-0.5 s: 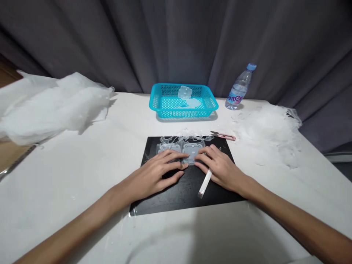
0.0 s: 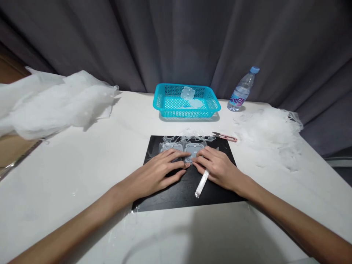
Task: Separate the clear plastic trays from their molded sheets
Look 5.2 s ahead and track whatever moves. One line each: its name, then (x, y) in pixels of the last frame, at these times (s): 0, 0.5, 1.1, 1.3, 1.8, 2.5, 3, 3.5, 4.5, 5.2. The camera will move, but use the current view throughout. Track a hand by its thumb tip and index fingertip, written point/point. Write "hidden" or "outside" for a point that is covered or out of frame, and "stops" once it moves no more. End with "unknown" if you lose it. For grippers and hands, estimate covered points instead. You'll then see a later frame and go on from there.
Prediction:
white flat craft knife: (202, 183) (200, 187) (203, 172) (217, 152) (211, 188) (204, 179) (236, 133) (200, 208) (211, 172) (207, 156)
clear square plastic tray: (194, 152) (189, 155) (193, 156) (205, 148) (193, 156) (200, 157) (222, 140) (193, 169) (183, 162) (189, 173)
clear square plastic tray: (171, 150) (171, 150) (171, 150) (186, 153) (179, 155) (183, 164) (184, 155) (182, 157) stops
left hand: (183, 172)/(189, 171) (194, 165)/(194, 176) (190, 175)/(187, 179) (189, 177)/(185, 182) (188, 162)/(184, 145) (187, 166)/(190, 155) (188, 167)/(192, 164) (191, 159)/(192, 168) (198, 170)/(191, 163) (202, 177)/(197, 179)
right hand: (195, 163)/(194, 164) (195, 162)/(192, 163) (201, 154)/(201, 158) (211, 144)/(211, 146) (202, 164)/(198, 164) (199, 164)/(199, 161) (227, 133)/(229, 137) (191, 181)/(191, 177) (198, 167)/(195, 169) (207, 159)/(204, 162)

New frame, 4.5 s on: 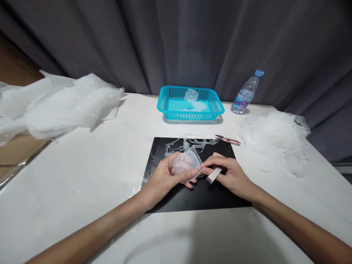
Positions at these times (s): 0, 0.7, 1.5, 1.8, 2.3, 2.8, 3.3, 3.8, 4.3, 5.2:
white flat craft knife: (214, 175) (210, 159) (207, 162) (220, 156) (208, 168) (207, 167) (207, 167) (224, 154) (220, 198) (279, 122)
clear square plastic tray: (186, 164) (192, 177) (193, 186) (189, 180) (188, 181) (188, 178) (192, 181) (194, 179) (191, 178) hidden
clear square plastic tray: (186, 159) (186, 159) (186, 159) (186, 159) (186, 159) (186, 159) (186, 159) (210, 151) (204, 157) (204, 157)
stringy clear plastic sheet frame: (189, 145) (189, 145) (189, 145) (189, 145) (189, 145) (189, 145) (189, 145) (199, 143) stops
left hand: (201, 173)/(194, 166) (206, 181)/(200, 183) (209, 179)/(203, 189) (203, 171)/(196, 183) (202, 178)/(197, 181) (200, 173)/(196, 177) (201, 176)/(197, 182) (200, 181)/(205, 181) (195, 184)/(202, 180) (204, 189)/(211, 166)
right hand: (202, 171)/(199, 172) (210, 162)/(207, 165) (205, 166)/(202, 168) (211, 162)/(211, 160) (203, 171)/(202, 173) (203, 168)/(201, 170) (202, 170)/(203, 173) (221, 151)/(218, 143) (206, 179)/(206, 177) (270, 117)/(273, 116)

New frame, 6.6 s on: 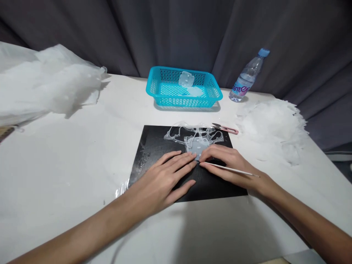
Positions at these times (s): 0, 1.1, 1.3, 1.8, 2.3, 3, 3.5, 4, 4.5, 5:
white flat craft knife: (228, 169) (230, 170) (230, 169) (236, 164) (233, 165) (239, 162) (246, 156) (236, 161) (238, 160) (218, 173)
right hand: (205, 165)/(202, 166) (208, 167)/(203, 168) (208, 166)/(202, 167) (214, 162)/(209, 165) (209, 165)/(204, 166) (214, 162)/(213, 165) (219, 158)/(219, 161) (213, 162)/(211, 164) (216, 159)/(214, 163) (206, 154)/(201, 150)

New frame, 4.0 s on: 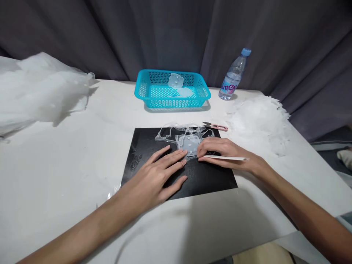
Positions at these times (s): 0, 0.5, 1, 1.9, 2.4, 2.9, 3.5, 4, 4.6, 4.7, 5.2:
white flat craft knife: (223, 158) (225, 156) (207, 171) (199, 160) (203, 182) (198, 198) (200, 190) (204, 193) (205, 177) (200, 177) (208, 163)
clear square plastic tray: (189, 145) (189, 145) (189, 145) (187, 148) (182, 157) (178, 158) (179, 156) (181, 157) (186, 183) (188, 187) (181, 167)
stringy clear plastic sheet frame: (185, 134) (185, 134) (185, 134) (177, 138) (177, 141) (177, 139) (177, 139) (177, 139) (177, 144) (179, 144) (180, 142)
left hand: (185, 178)/(189, 165) (186, 178)/(189, 165) (185, 179)/(189, 164) (180, 166)/(179, 176) (170, 148)/(160, 169) (179, 157)/(180, 164) (176, 154)/(179, 157) (179, 160)/(178, 159) (184, 179)/(189, 183) (188, 186)/(193, 183) (181, 166)/(180, 168)
right hand: (201, 160)/(200, 162) (204, 157)/(203, 161) (196, 153)/(191, 150) (198, 144)/(198, 146) (194, 156)/(190, 157) (183, 173)/(182, 172) (184, 173)/(182, 163) (187, 168)/(182, 158) (187, 167)/(191, 172) (193, 161)/(195, 166) (191, 154)/(189, 149)

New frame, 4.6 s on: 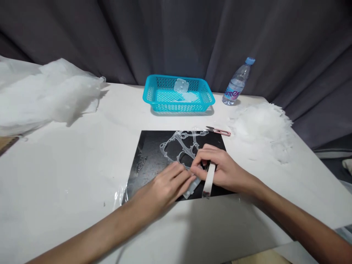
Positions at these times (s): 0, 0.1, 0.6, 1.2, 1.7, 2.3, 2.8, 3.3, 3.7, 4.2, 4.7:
white flat craft knife: (209, 180) (205, 180) (212, 166) (210, 179) (199, 162) (201, 169) (192, 188) (293, 107) (274, 117) (231, 141) (206, 152)
clear square plastic tray: (190, 185) (192, 189) (186, 169) (178, 174) (187, 174) (176, 167) (161, 153) (172, 159) (172, 157) (172, 157) (176, 160)
stringy clear plastic sheet frame: (183, 147) (185, 147) (185, 145) (184, 149) (184, 147) (186, 143) (188, 151) (258, 126) hidden hidden hidden
left hand: (189, 181)/(193, 185) (192, 188)/(197, 185) (186, 168)/(185, 170) (190, 171)/(184, 172) (184, 180)/(194, 176) (186, 164)/(177, 158) (162, 145)/(161, 147) (175, 148)/(171, 149) (179, 152)/(177, 149) (180, 154)/(169, 151) (180, 156)/(178, 155)
right hand: (192, 170)/(195, 174) (197, 164)/(199, 169) (196, 157)/(194, 152) (192, 168)/(190, 168) (196, 150)/(197, 155) (192, 162)/(185, 156) (192, 172)/(196, 175) (283, 110)/(280, 104) (273, 112)/(275, 107) (229, 127)/(231, 125) (214, 135)/(211, 129)

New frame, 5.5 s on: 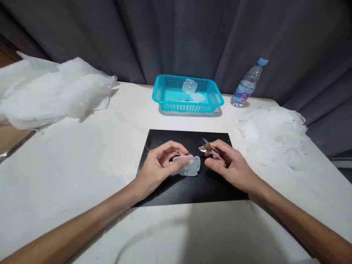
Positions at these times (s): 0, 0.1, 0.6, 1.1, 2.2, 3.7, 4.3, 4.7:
clear square plastic tray: (186, 166) (186, 165) (191, 173) (192, 171) (185, 178) stops
pink thread snips: (213, 151) (209, 157) (213, 162) (210, 159) (206, 168) stops
left hand: (191, 160)/(186, 155) (192, 161)/(188, 158) (195, 169)/(196, 170) (195, 173)/(197, 172) (191, 172)/(196, 175) (183, 175)/(196, 178) (185, 176)/(195, 177) (187, 176)/(194, 178)
right hand: (205, 158)/(204, 153) (199, 163)/(201, 163) (201, 166)/(201, 167) (198, 164)/(201, 160) (209, 168)/(196, 165) (208, 172)/(194, 166) (207, 172)/(194, 166) (208, 171)/(196, 163)

